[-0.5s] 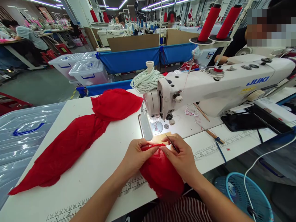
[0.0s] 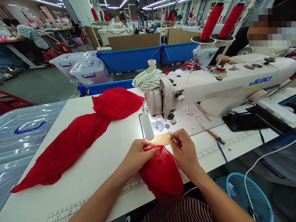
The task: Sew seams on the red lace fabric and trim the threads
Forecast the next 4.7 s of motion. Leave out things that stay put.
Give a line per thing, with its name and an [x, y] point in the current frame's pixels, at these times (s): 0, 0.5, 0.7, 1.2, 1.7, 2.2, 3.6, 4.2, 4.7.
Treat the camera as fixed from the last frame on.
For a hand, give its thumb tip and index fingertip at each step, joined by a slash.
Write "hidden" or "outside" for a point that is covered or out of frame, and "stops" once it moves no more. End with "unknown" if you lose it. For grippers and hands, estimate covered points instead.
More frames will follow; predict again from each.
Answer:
black thread snips: [175, 139] [176, 143] [177, 142] [167, 147] stops
left hand: [165, 148]/[161, 155] [159, 141]/[153, 150] [161, 145]/[157, 149] [163, 148]/[163, 150] [161, 144]/[160, 152] [161, 143]/[160, 155] [159, 141]/[159, 157] stops
right hand: [170, 139]/[170, 143] [168, 142]/[173, 151] [172, 141]/[177, 151] [167, 145]/[160, 145] [169, 148]/[168, 152] [168, 148]/[169, 154] stops

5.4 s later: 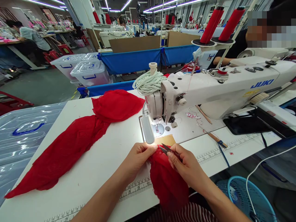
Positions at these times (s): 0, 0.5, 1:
right hand: [168, 152]/[170, 160] [168, 151]/[171, 160] [173, 145]/[176, 152]

